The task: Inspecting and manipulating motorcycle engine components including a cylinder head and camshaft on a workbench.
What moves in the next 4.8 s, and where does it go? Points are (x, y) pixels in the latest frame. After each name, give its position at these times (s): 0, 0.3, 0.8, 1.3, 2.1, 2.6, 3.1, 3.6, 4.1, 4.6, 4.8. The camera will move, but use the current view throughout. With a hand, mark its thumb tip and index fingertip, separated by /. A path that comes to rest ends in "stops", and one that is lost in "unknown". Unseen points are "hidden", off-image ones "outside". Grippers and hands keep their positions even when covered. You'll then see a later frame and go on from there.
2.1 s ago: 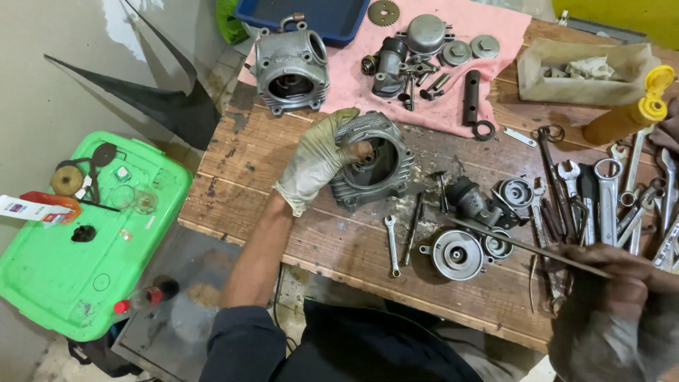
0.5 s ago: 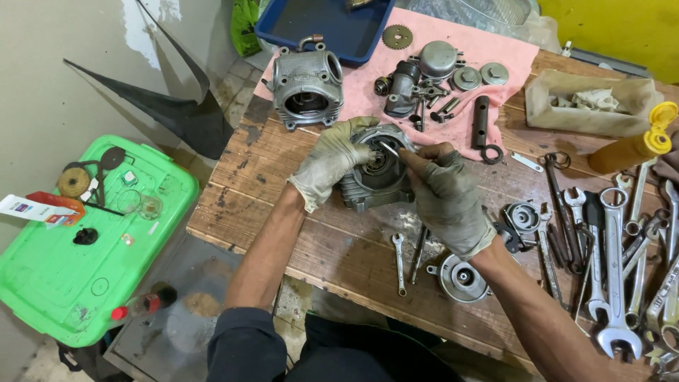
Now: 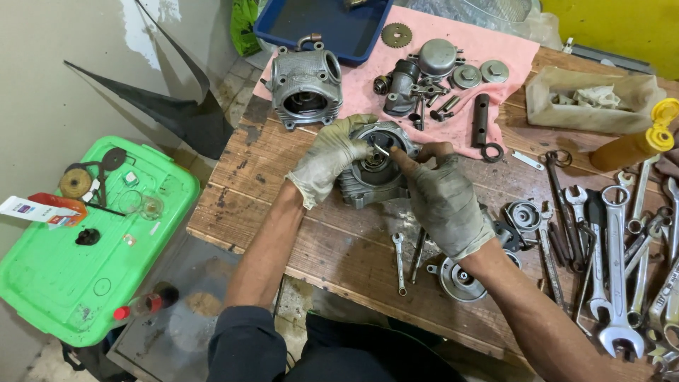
grey finned cylinder head: (377, 166) (377, 165) (377, 166) (375, 165) (378, 166) (377, 165) (380, 170) (382, 172) (381, 183) (384, 194) (386, 200)
long L-shaped hex key: (390, 155) (394, 149) (395, 149) (383, 157) (394, 150) (395, 142) (411, 144) (455, 167) (436, 202) (395, 266) (395, 276)
left hand: (383, 157)/(388, 121) (384, 159)/(390, 123) (390, 158)/(392, 123) (388, 157)/(392, 124) (386, 161)/(387, 126) (388, 161)/(389, 125) (393, 170)/(401, 127) (383, 168)/(393, 132) (377, 182)/(385, 143) (389, 209)/(391, 163) (387, 222)/(392, 173)
right hand: (412, 171)/(395, 151) (417, 163)/(397, 141) (420, 173)/(398, 147) (421, 178)/(390, 157) (429, 153)/(401, 141) (432, 142)/(402, 128) (433, 146)/(419, 140) (453, 170)/(465, 158) (420, 189)/(429, 195) (388, 257)/(395, 261) (387, 275)/(394, 277)

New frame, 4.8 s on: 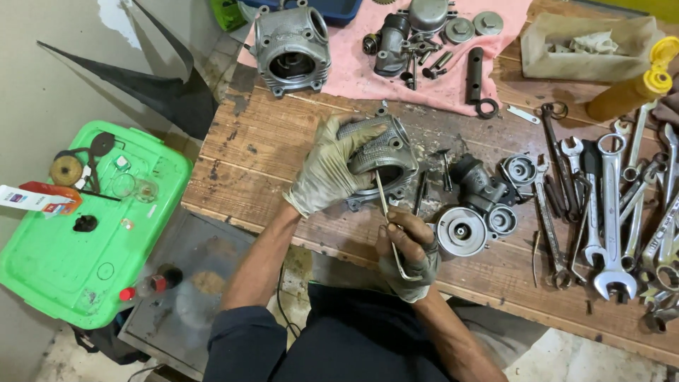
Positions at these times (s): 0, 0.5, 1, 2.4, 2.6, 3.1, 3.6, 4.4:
long L-shaped hex key: (389, 228) (396, 240) (394, 242) (405, 242) stops
left hand: (380, 179)/(382, 127) (386, 211)/(388, 137) (390, 211)/(382, 217) (394, 208)/(403, 173) (393, 206)/(406, 171) (399, 215)/(408, 165) (408, 227)/(401, 222) (405, 221)/(400, 218)
right hand: (382, 228)/(388, 228) (394, 243)/(400, 240) (377, 266)/(405, 231) (409, 269)/(418, 303) (416, 265)/(424, 284) (411, 277)/(404, 280) (414, 275)/(421, 266) (405, 271)/(396, 267)

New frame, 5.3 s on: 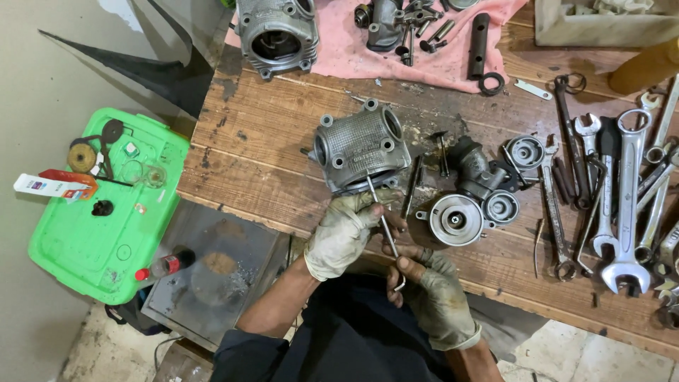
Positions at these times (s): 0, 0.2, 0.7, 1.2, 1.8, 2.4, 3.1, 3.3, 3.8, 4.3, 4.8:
grey finned cylinder head: (360, 147) (360, 147) (371, 140) (367, 131) (367, 136) (368, 142) (357, 147) stops
long L-shaped hex key: (386, 230) (392, 228) (396, 219) (386, 195) (384, 204) (379, 223) (373, 219) (376, 229) stops
left hand: (384, 209)/(401, 199) (368, 214)/(367, 204) (353, 161)/(351, 110) (347, 142)/(350, 88) (353, 158)/(350, 99) (364, 179)/(355, 123) (380, 210)/(377, 199) (377, 210)/(379, 207) (381, 209)/(378, 204) (377, 203)/(379, 197) (373, 202)/(385, 200)
right hand: (399, 259)/(385, 250) (408, 259)/(395, 253) (409, 250)/(397, 248) (395, 221)/(386, 222) (397, 230)/(387, 231) (387, 250)/(382, 247) (370, 259)/(381, 246) (389, 242)/(367, 249) (376, 251)/(379, 246) (377, 249)/(376, 250) (377, 245)/(364, 249)

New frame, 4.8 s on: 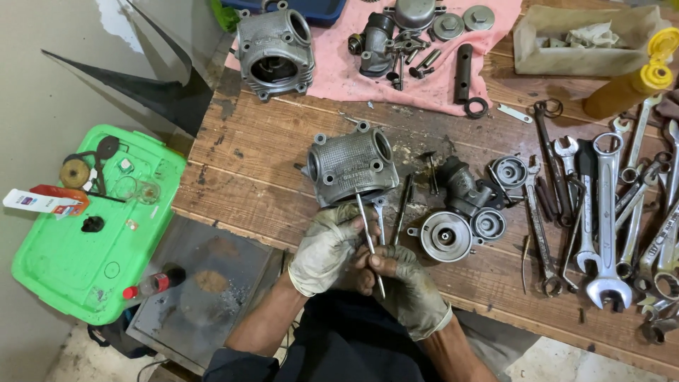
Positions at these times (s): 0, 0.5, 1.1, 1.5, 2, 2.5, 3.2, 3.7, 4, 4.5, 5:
long L-shaped hex key: (370, 244) (369, 247) (368, 245) (368, 247) (371, 246) (367, 243) (370, 243) (374, 274) (384, 275) (362, 259) (342, 245)
left hand: (366, 219)/(378, 218) (370, 218)/(373, 219) (368, 219)/(372, 216) (370, 218)/(369, 214) (367, 218)/(369, 216) (351, 201)/(372, 208) (348, 198)/(369, 206) (359, 202)/(366, 208) (349, 218)/(359, 211) (302, 195)/(303, 188) (376, 192)/(369, 136)
right hand: (370, 262)/(358, 265) (374, 256)/(355, 262) (375, 253)/(354, 262) (368, 262)/(372, 264) (370, 264)/(377, 260) (365, 258)/(353, 257) (375, 255)/(360, 254) (377, 285)/(369, 285) (386, 300)/(378, 301) (366, 263)/(362, 239) (379, 249)/(354, 221)

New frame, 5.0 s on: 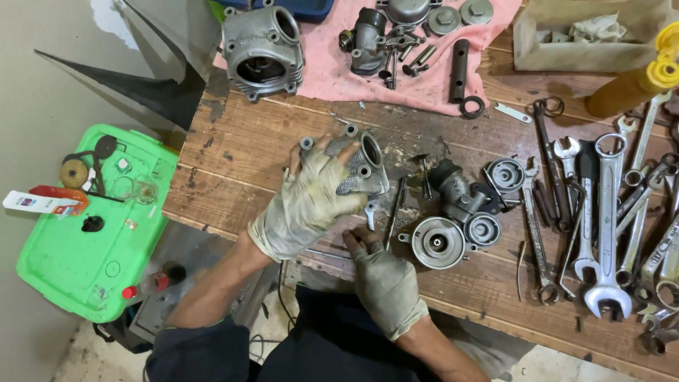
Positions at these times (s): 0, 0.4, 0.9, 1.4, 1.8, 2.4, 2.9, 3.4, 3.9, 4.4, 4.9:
grey finned cylinder head: (347, 167) (337, 182) (339, 182) (337, 177) (337, 177) (340, 180) (314, 177) (303, 174) (296, 178) (299, 180) (304, 182)
long L-shaped hex key: (331, 255) (327, 253) (329, 255) (404, 206) (423, 193) (444, 214) (390, 246) (353, 253) (343, 255) (333, 260) (333, 266)
left hand: (365, 202)/(357, 144) (324, 224)/(325, 222) (321, 214)/(320, 217) (388, 216)/(395, 215) (424, 204)/(429, 198) (330, 210)/(341, 159) (299, 177)/(300, 142) (288, 168)/(284, 126) (279, 164)/(283, 133) (282, 172)/(287, 135) (286, 179)/(285, 128)
right hand: (369, 258)/(343, 231) (367, 261)/(350, 236) (370, 265)/(354, 235) (426, 212)/(426, 203) (440, 202)/(437, 191) (442, 247)/(443, 230) (397, 272)/(393, 250) (374, 274)/(367, 259) (365, 272)/(356, 261) (355, 275)/(349, 261) (354, 278)/(346, 267)

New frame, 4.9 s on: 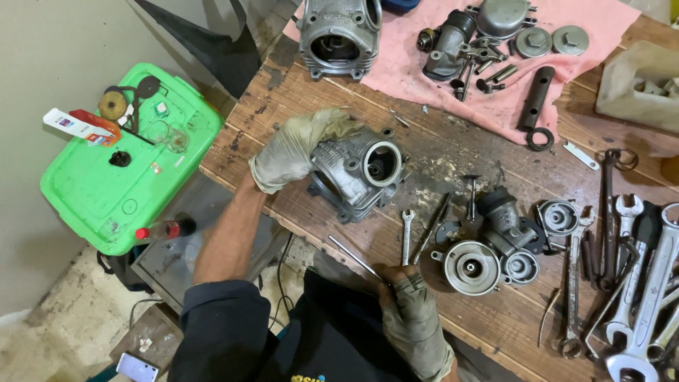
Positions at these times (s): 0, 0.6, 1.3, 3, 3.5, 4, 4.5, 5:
grey finned cylinder head: (358, 173) (359, 175) (348, 141) (354, 151) (349, 151) (350, 154) (374, 165) (406, 183)
long L-shaped hex key: (362, 263) (370, 259) (370, 242) (362, 250) stops
left hand: (341, 165)/(353, 114) (343, 170)/(358, 119) (350, 147)/(358, 118) (307, 149)/(310, 140) (340, 137)/(346, 128) (321, 127)/(329, 122) (348, 153)/(342, 135) (393, 180)/(385, 141)
right hand: (382, 281)/(376, 267) (395, 283)/(388, 269) (397, 281)/(394, 259) unknown

